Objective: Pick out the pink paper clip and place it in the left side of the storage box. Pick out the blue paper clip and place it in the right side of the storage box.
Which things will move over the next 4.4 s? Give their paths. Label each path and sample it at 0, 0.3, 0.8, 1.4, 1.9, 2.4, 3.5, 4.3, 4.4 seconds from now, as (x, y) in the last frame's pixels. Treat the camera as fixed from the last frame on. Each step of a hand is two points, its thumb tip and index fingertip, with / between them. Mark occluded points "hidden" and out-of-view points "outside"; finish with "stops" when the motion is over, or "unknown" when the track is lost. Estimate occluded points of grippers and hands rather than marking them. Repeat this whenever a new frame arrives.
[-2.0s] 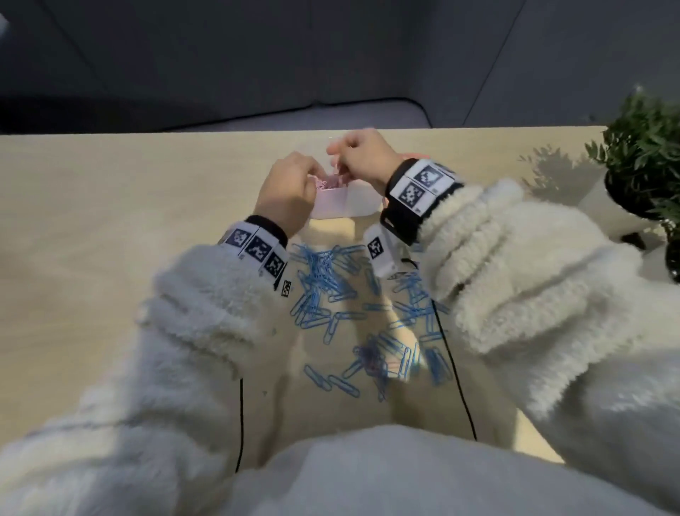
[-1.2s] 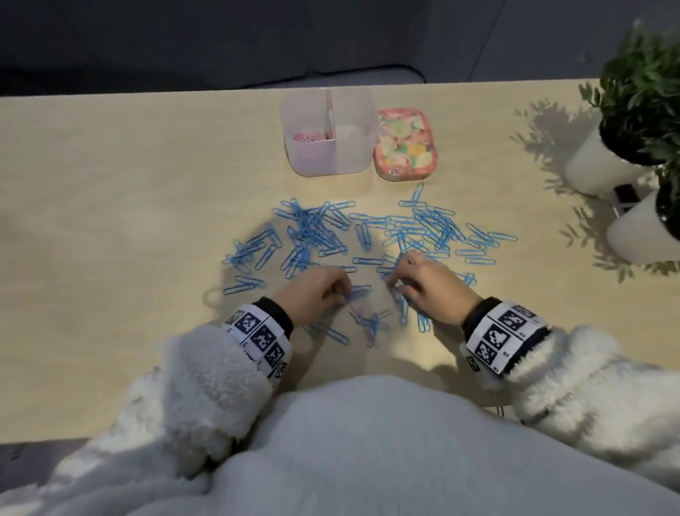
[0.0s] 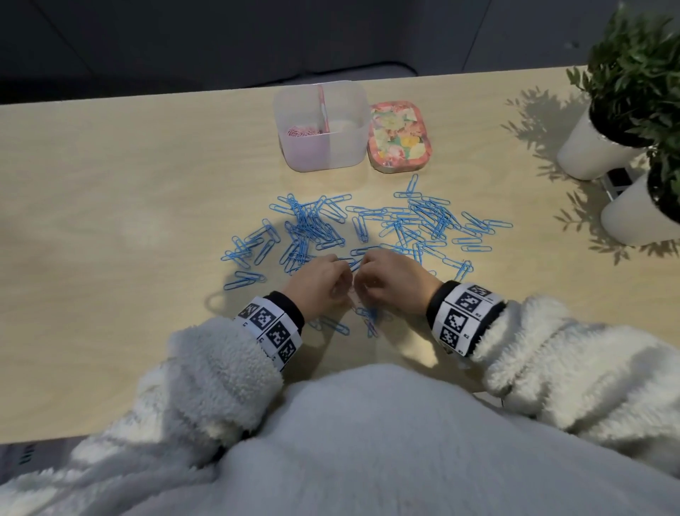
pink paper clip: (352, 279) (351, 294) (353, 291) hidden hidden hidden hidden hidden hidden
small bunch of pink paper clips: (373, 311) (373, 311) (378, 309) (369, 316) (409, 257) (432, 232) hidden hidden hidden
left hand: (350, 299)/(346, 285) (349, 287)/(345, 283) (344, 281)/(346, 276) (333, 253)/(336, 257) (374, 269)/(359, 280) (392, 298)/(388, 281) (318, 118)/(317, 120) (292, 246)/(286, 232) (293, 219)/(286, 203)
right hand: (368, 293)/(360, 291) (381, 278)/(376, 278) (383, 305)/(381, 305) (370, 330)/(364, 321) (391, 264)/(396, 268) (422, 234)/(418, 239) (415, 149)/(404, 145) (431, 204)/(422, 199) (432, 188)/(437, 189)

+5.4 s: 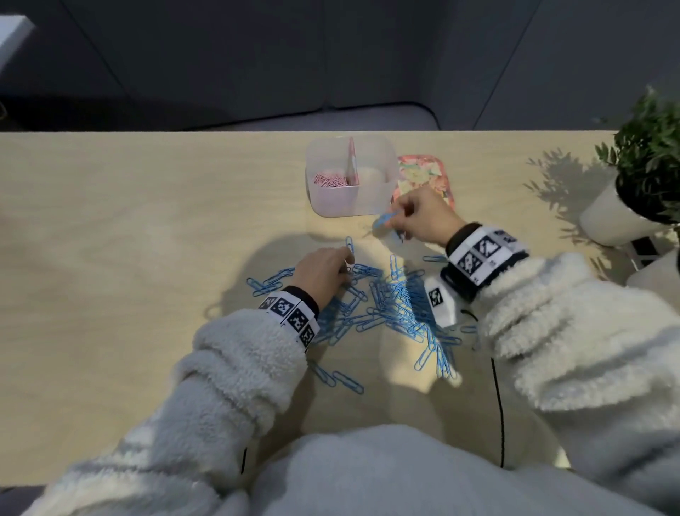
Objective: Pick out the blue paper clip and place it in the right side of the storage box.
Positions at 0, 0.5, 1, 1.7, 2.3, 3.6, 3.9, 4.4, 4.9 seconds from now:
bunch of blue paper clips: (385, 223) (385, 175) (377, 174) (377, 174) (377, 174) hidden hidden hidden hidden
bunch of blue paper clips: (348, 262) (367, 211) (380, 167) (372, 178) (372, 178) hidden hidden hidden hidden
bunch of blue paper clips: hidden hidden (404, 286) (389, 280) (378, 276) hidden (371, 176) stops
bunch of blue paper clips: hidden hidden hidden hidden hidden (415, 313) (415, 313) (412, 309) (399, 288)
left hand: (349, 271)/(350, 259) (378, 192)/(377, 183) (376, 146)/(379, 137) (367, 277)/(371, 260) (364, 281)/(363, 269) (381, 160)/(381, 167) (374, 244)/(378, 232) (398, 274)/(402, 237) (379, 284)/(382, 277)
right hand: (386, 227)/(390, 228) (386, 158)/(388, 161) (450, 233)/(444, 239) (390, 267)/(394, 262) (390, 279)/(389, 278) (451, 211)/(447, 215) (479, 306)/(486, 299) (424, 302)/(449, 279) (406, 298)/(401, 284)

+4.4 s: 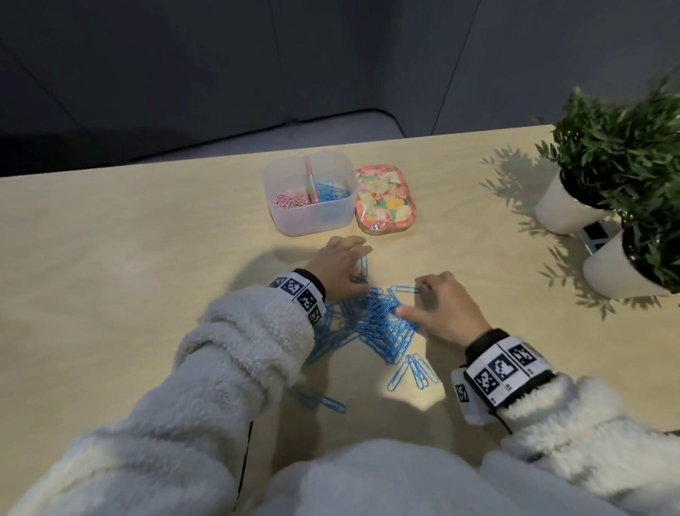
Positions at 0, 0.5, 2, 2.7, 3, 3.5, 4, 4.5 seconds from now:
bunch of blue paper clips: (385, 319) (370, 300) hidden (331, 191) (331, 191) (331, 191) hidden hidden
bunch of blue paper clips: hidden hidden (365, 301) (369, 307) (374, 305) (364, 296) (366, 249) (331, 190)
left hand: (368, 286)/(368, 248) (351, 298)/(354, 290) (336, 178)/(337, 177) (366, 316)/(366, 286) (366, 313)/(365, 292) (350, 296)/(352, 293) (329, 286)/(333, 280) (331, 236)/(336, 233)
right hand: (396, 311)/(418, 285) (378, 309)/(373, 295) (415, 278)/(418, 255) (389, 332)/(401, 292) (370, 329)/(379, 284) (384, 308)/(371, 299) (381, 252)/(385, 254) (341, 172)/(341, 170)

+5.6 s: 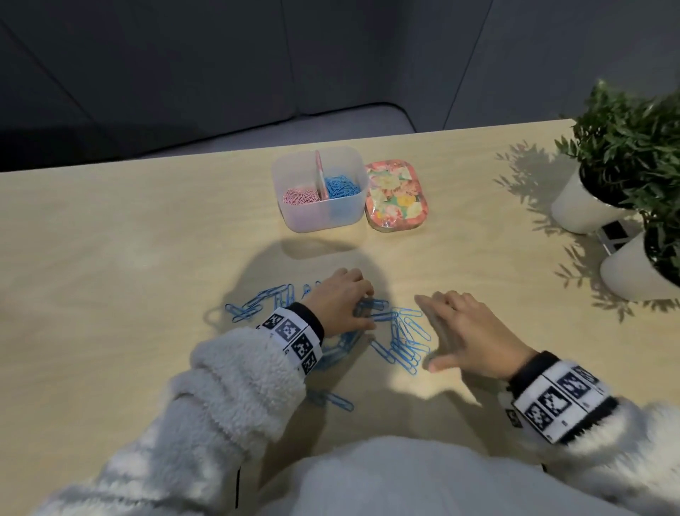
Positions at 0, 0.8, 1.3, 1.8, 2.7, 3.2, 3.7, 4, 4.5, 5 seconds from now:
bunch of blue paper clips: (404, 336) (392, 319) (396, 302) (395, 221) (339, 188) hidden hidden hidden hidden hidden
bunch of blue paper clips: (371, 306) (379, 314) (374, 269) (351, 187) (339, 188) hidden hidden hidden hidden hidden
bunch of blue paper clips: hidden hidden hidden hidden (279, 308) (304, 316) (319, 310) (340, 242) (348, 184) (345, 186)
bunch of blue paper clips: (255, 303) (255, 303) hidden hidden (253, 314) (279, 327) (301, 315) (305, 305) (333, 187) (338, 188)
left hand: (375, 325)/(370, 295) (374, 314)/(378, 306) (365, 270)/(369, 264) (348, 180)/(346, 168) (254, 322)/(255, 304) (286, 345)/(280, 317) (302, 316)/(300, 310) (303, 306)/(303, 303) (335, 194)/(329, 202) (352, 184)/(351, 191)
right hand: (426, 368)/(416, 302) (397, 325)/(391, 313) (408, 314)/(415, 316) (400, 230)/(409, 231) (277, 288)/(269, 282) (315, 319)/(294, 298) (331, 300)/(326, 299) (346, 248)/(351, 253) (348, 166)/(352, 170) (399, 258)/(397, 242)

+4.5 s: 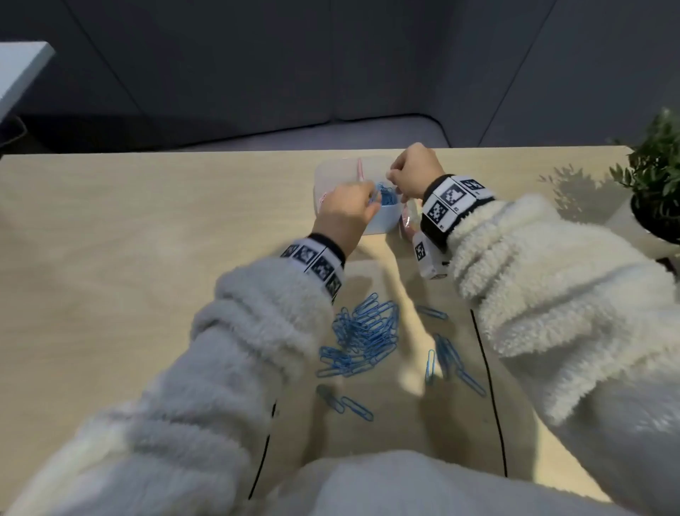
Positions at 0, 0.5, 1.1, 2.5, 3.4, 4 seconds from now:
bunch of blue paper clips: (446, 357) (446, 357) (418, 338) (409, 238) (392, 212) (381, 196)
bunch of blue paper clips: (370, 319) (370, 319) (390, 329) (365, 296) (392, 194) (381, 196)
left hand: (376, 202)/(369, 210) (394, 194)/(390, 201) (397, 345)/(395, 314) (373, 304)/(374, 297) (391, 178)/(399, 179) (393, 331)/(360, 304)
right hand: (389, 176)/(392, 180) (433, 272)/(431, 255) (422, 353)/(422, 329) (417, 245)/(427, 244) (431, 275)/(432, 281) (400, 352)/(417, 332)

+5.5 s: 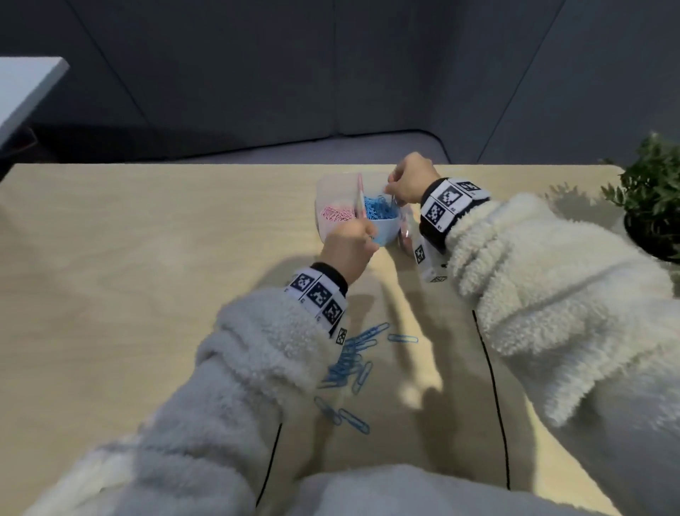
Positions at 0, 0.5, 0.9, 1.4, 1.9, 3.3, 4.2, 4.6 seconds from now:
bunch of blue paper clips: (346, 362) (346, 362) (346, 362) (347, 357) (351, 354) (387, 192) (380, 210) (380, 210)
left hand: (369, 247)/(374, 244) (385, 191)/(388, 206) (355, 342)/(343, 313) (345, 371)/(344, 329) (339, 352)/(344, 342) (390, 195)/(381, 195) (366, 338)/(362, 332) (342, 344)/(342, 338)
right hand: (383, 189)/(389, 190) (416, 261)/(412, 270) (403, 334)/(400, 320) (358, 379)/(358, 329) (366, 351)/(361, 343) (426, 223)/(415, 225) (388, 349)/(385, 345) (398, 351)/(395, 347)

